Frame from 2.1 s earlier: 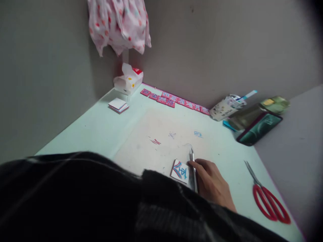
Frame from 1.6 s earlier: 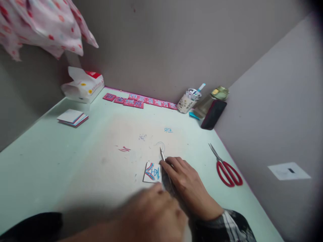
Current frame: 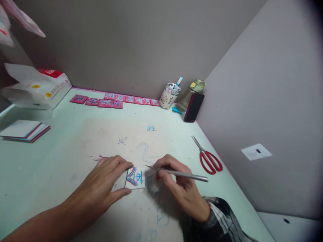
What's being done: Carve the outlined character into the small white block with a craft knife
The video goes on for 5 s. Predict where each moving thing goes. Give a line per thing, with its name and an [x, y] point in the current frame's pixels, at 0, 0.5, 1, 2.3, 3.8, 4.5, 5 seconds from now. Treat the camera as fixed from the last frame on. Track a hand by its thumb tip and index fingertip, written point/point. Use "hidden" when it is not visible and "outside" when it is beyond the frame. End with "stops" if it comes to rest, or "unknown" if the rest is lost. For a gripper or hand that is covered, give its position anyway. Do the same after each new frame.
silver craft knife: [178, 173] [168, 173] [167, 180] [164, 183] stops
left hand: [127, 186]/[133, 172] [129, 186]/[133, 172] [131, 187]/[133, 171] [131, 186]/[131, 175] [131, 190]/[126, 180] [129, 185]/[139, 163] [130, 185]/[136, 168]
right hand: [160, 169]/[156, 172] [147, 169]/[149, 173] [145, 173]/[151, 176] [142, 173]/[149, 178] [142, 177]/[149, 180] [142, 180]/[150, 184] [141, 179]/[149, 183]

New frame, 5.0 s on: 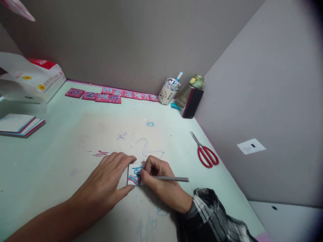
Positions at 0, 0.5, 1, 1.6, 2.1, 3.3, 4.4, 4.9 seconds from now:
silver craft knife: [164, 178] [164, 180] [163, 178] [164, 177] [164, 180] [165, 180] [165, 184] [166, 179]
left hand: [130, 179]/[136, 163] [131, 179]/[134, 164] [130, 184]/[139, 160] [130, 178]/[135, 166] [129, 178]/[133, 168] [129, 182]/[133, 164] [132, 185]/[124, 174] [129, 184]/[126, 172]

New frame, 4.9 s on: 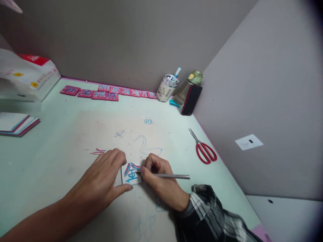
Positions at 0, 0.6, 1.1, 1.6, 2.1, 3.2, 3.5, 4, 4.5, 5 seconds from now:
silver craft knife: [164, 175] [165, 176] [156, 217] [164, 177] [169, 171] [174, 162] [172, 170] [166, 174] stops
left hand: [128, 181]/[124, 170] [127, 181]/[124, 169] [127, 177]/[124, 170] [127, 182]/[122, 176] [131, 184]/[129, 170] [123, 182]/[134, 166] [128, 179]/[134, 163] [128, 179]/[130, 169] [129, 178]/[129, 171] [129, 178]/[128, 172]
right hand: [141, 168]/[150, 174] [142, 167]/[151, 173] [137, 180]/[139, 191] [153, 156]/[153, 167] [143, 169]/[156, 172] [150, 157]/[160, 164] [147, 162]/[157, 168] [143, 168]/[153, 173] stops

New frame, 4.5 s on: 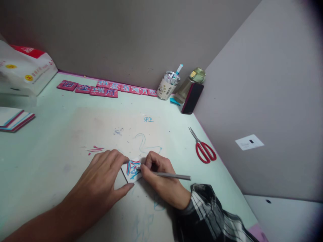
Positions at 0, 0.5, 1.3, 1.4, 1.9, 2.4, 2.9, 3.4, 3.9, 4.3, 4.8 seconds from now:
small white carving block with blue character: [132, 170] [132, 170] [130, 175] [130, 175] [132, 180] [134, 178] [133, 176] [132, 175] stops
silver craft knife: [165, 175] [163, 175] [164, 174] [164, 173] [163, 173] [164, 177] [164, 180] [162, 178] [161, 203] [164, 179] [155, 227]
left hand: [127, 176]/[127, 169] [127, 176]/[126, 170] [127, 181]/[134, 162] [122, 180]/[133, 165] [121, 182]/[118, 186] [129, 184]/[131, 170] [129, 185]/[129, 172] [129, 180]/[135, 162] [130, 179]/[133, 163] [130, 180]/[133, 163] [126, 176]/[131, 163]
right hand: [141, 167]/[151, 173] [140, 168]/[150, 173] [141, 170]/[149, 174] [142, 170]/[150, 174] [141, 171]/[150, 175] [141, 171]/[149, 176] [140, 173]/[149, 178] [139, 171]/[147, 178] [136, 177]/[142, 188] [138, 172]/[149, 177] [132, 187]/[135, 195]

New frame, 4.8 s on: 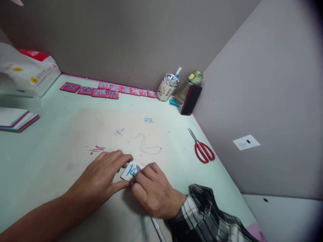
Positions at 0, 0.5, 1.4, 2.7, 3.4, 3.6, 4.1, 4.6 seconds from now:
silver craft knife: [155, 224] [152, 219] [159, 168] [147, 173] [147, 173] [148, 176] [141, 177] [170, 167]
left hand: [127, 175]/[131, 163] [127, 175]/[125, 165] [127, 178]/[120, 169] stops
right hand: [132, 185]/[136, 193] [135, 181]/[138, 191] [150, 153]/[148, 156] [186, 102]/[194, 96] [153, 160]/[153, 164] [147, 166]/[150, 169] [150, 166]/[150, 169] [152, 165]/[154, 166]

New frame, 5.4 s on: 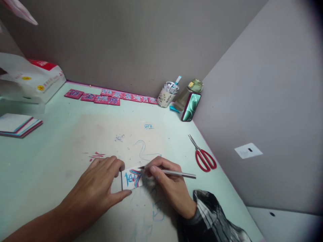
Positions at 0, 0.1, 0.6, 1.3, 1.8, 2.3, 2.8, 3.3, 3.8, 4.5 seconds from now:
silver craft knife: [168, 172] [167, 172] [166, 176] [164, 175] [166, 173] [169, 176] [169, 175] [166, 179] [164, 183] [163, 187]
left hand: [123, 187]/[119, 176] [124, 188]/[119, 177] [125, 187]/[119, 176] [125, 186]/[120, 176] [126, 187]/[120, 176] [126, 187]/[120, 176] [129, 188]/[123, 174] stops
right hand: [148, 166]/[147, 173] [148, 167]/[147, 170] [146, 172]/[146, 173] [146, 171]/[146, 174] [147, 168]/[144, 165] [144, 172]/[152, 174] [147, 168]/[152, 174] [142, 174]/[149, 177] [140, 175]/[148, 180] [138, 177]/[148, 182]

